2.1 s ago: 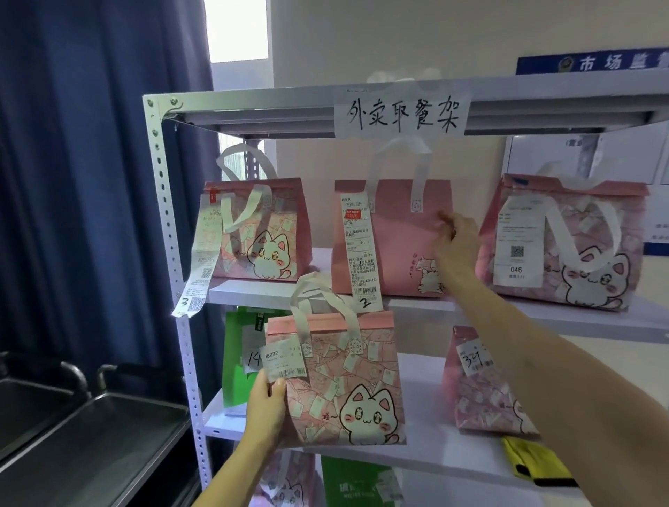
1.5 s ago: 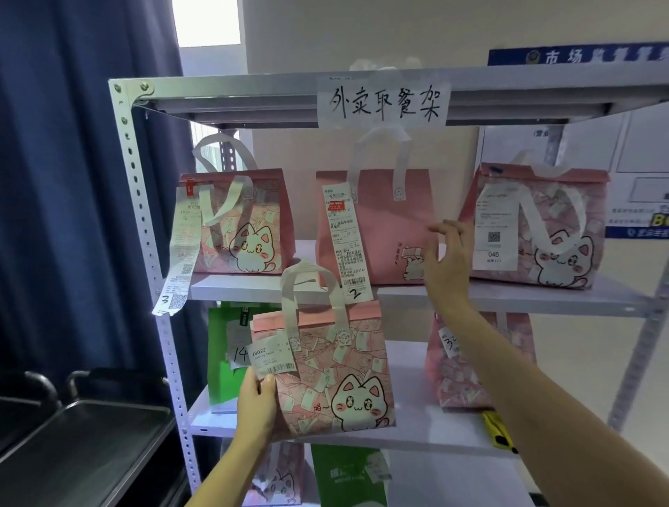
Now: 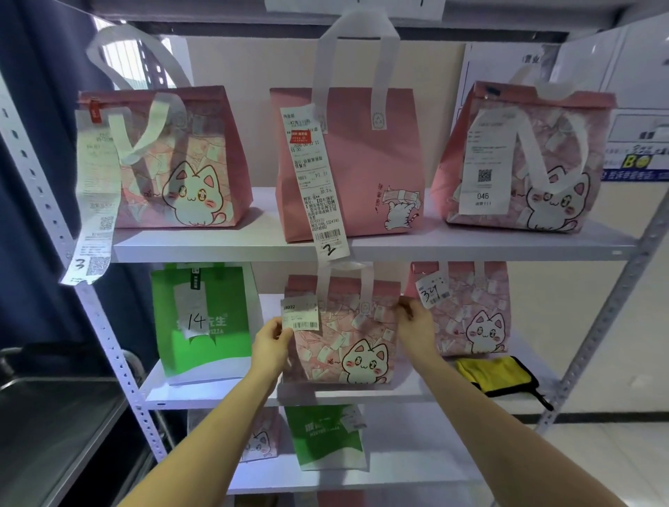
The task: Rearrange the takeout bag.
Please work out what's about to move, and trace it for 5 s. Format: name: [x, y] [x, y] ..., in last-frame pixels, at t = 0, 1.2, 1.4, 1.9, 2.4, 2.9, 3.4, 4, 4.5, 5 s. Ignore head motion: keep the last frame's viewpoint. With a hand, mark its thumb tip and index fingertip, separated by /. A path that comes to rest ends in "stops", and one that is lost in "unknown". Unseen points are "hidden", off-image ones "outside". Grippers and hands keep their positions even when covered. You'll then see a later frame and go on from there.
left hand: [288, 333]/[295, 330] [289, 336]/[289, 333] [290, 335]/[288, 328] [292, 337]/[282, 325] [292, 332]/[286, 324] [290, 374]/[287, 360] [292, 483]/[286, 459] outside outside outside
right hand: [402, 309]/[392, 304] [401, 321]/[395, 313] [398, 324]/[395, 313] [395, 330]/[394, 316] [386, 336]/[384, 325] [357, 375]/[353, 359] [346, 471]/[338, 451] outside outside outside/[217, 502]

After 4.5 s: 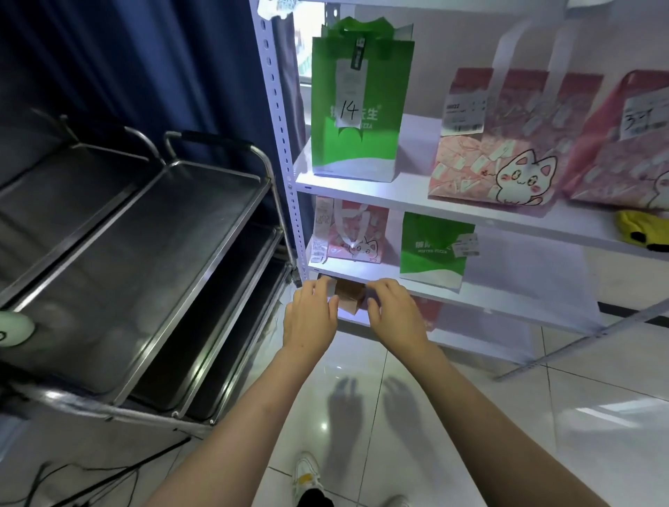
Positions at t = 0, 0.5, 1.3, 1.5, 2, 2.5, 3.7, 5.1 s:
pink cat-print bag with receipt marked 1: [351, 230] [351, 230] [351, 230] [352, 226] [350, 235] [341, 254] [404, 279] outside
left hand: [333, 296]/[328, 281] [324, 274]/[321, 265] [325, 236]/[315, 223] [322, 232]/[313, 222] [324, 246]/[315, 227] [314, 263]/[312, 250] [303, 249]/[307, 261] outside
right hand: [375, 302]/[368, 289] [355, 278]/[353, 267] [367, 249]/[375, 243] [370, 243]/[377, 246] [372, 255]/[376, 247] [373, 272]/[375, 258] [475, 256]/[467, 259] outside

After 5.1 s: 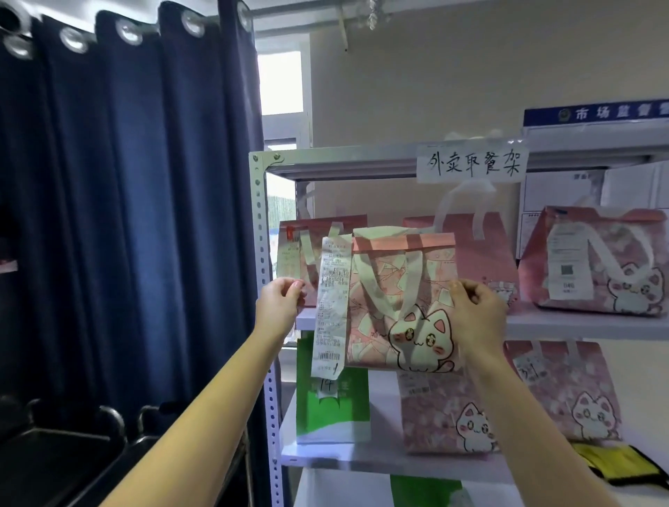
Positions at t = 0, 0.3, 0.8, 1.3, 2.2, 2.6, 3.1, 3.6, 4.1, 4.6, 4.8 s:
pink cat-print bag with receipt marked 1: [402, 303] [402, 295] [406, 294] [410, 297] [443, 312] [446, 326] [417, 291] [354, 259] [330, 275] [339, 268] [341, 266]
pink cat-print bag with receipt marked 3: [311, 256] [311, 256] [315, 260] [320, 265] [315, 248] [289, 277] [216, 315] [220, 343] [224, 361] [241, 366] [244, 363]
left hand: [298, 282]/[306, 287] [299, 265]/[301, 264] [301, 245]/[288, 240] [294, 253]/[282, 243] [308, 228]/[309, 233] [271, 256]/[274, 259] [175, 294]/[179, 294] [157, 294]/[158, 311] [167, 317]/[165, 327] [191, 320]/[189, 327] [193, 319]/[193, 324]
right hand: [454, 280]/[447, 282] [453, 274]/[448, 277] [451, 269]/[448, 270] [457, 274]/[452, 275] [505, 286]/[498, 288] [512, 296]/[502, 305] [485, 264]/[479, 274] [408, 241]/[403, 243] [372, 260]/[367, 261] [376, 252]/[374, 254] [377, 252]/[375, 254]

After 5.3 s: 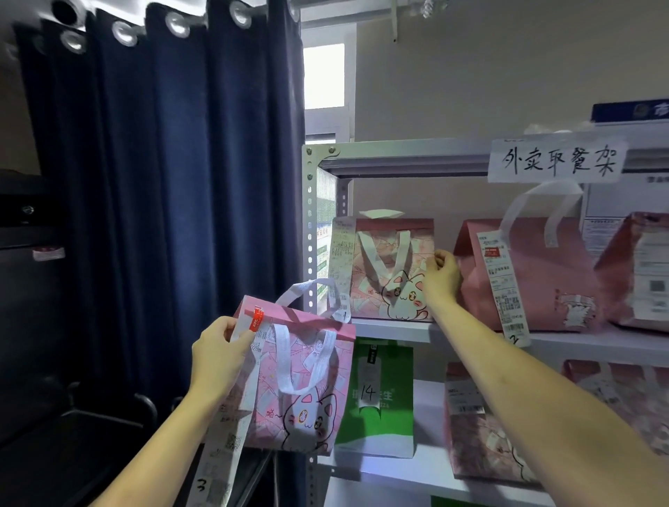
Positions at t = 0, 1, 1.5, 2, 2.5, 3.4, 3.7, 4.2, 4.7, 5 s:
pink cat-print bag with receipt marked 3: [293, 378] [343, 451] [403, 478] outside outside outside outside [561, 500] outside outside
left hand: [250, 328]/[251, 333] [293, 388]/[293, 403] [354, 420]/[352, 435] outside outside [409, 466]/[411, 474] [422, 456]/[425, 463] [481, 426]/[485, 436] [656, 392]/[664, 394] outside
right hand: [434, 259]/[433, 253] [428, 387]/[425, 380] [464, 439]/[463, 430] outside outside/[490, 502] [523, 486]/[521, 475] [544, 481]/[540, 469] [650, 469]/[644, 469] outside outside

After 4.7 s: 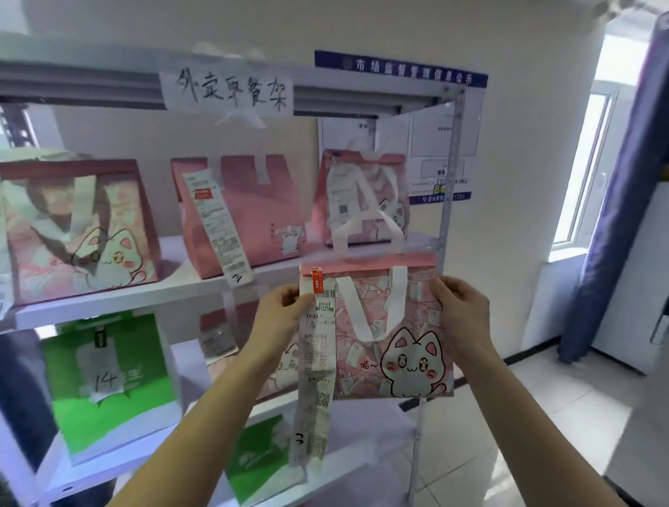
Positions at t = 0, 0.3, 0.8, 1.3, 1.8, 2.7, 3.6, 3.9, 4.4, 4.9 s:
pink cat-print bag with receipt marked 3: [378, 327] [431, 288] [465, 257] [467, 244] [476, 240] [499, 237] [405, 207] [382, 209] [361, 206] [360, 204]
pink cat-print bag with receipt 046: [363, 199] [363, 199] [363, 199] [365, 196] [379, 198] [403, 229] [348, 307] [342, 306] [345, 302] [346, 301]
left hand: [311, 296]/[317, 295] [370, 264]/[373, 262] [356, 209]/[346, 204] [339, 201]/[324, 199] [360, 197]/[363, 206] [358, 234]/[360, 248] [290, 318]/[293, 325] [287, 320]/[290, 326] [294, 316]/[297, 321] [297, 315]/[298, 320]
right hand: [432, 279]/[428, 282] [486, 242]/[481, 242] [514, 212]/[511, 213] [513, 200]/[509, 200] [522, 197]/[519, 197] [559, 186]/[550, 189] [451, 164]/[442, 168] [423, 170]/[417, 171] [404, 177]/[398, 172] [401, 173]/[400, 167]

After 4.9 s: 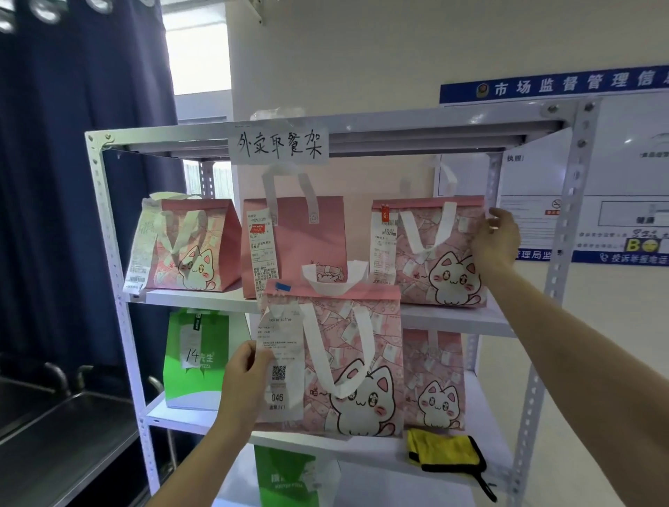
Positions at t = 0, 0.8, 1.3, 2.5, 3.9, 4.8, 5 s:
pink cat-print bag with receipt 046: [329, 361] [310, 362] [182, 414] outside [211, 473] [208, 468] [201, 467]
left hand: [269, 356]/[271, 362] [243, 365]/[247, 370] [112, 413]/[120, 420] outside [173, 482]/[181, 462] [170, 478]/[176, 455] [167, 476]/[174, 456]
right hand: [485, 220]/[490, 212] [401, 306]/[395, 296] [273, 388]/[259, 382] outside [245, 484]/[243, 487] [238, 484]/[241, 479] [227, 488]/[230, 482]

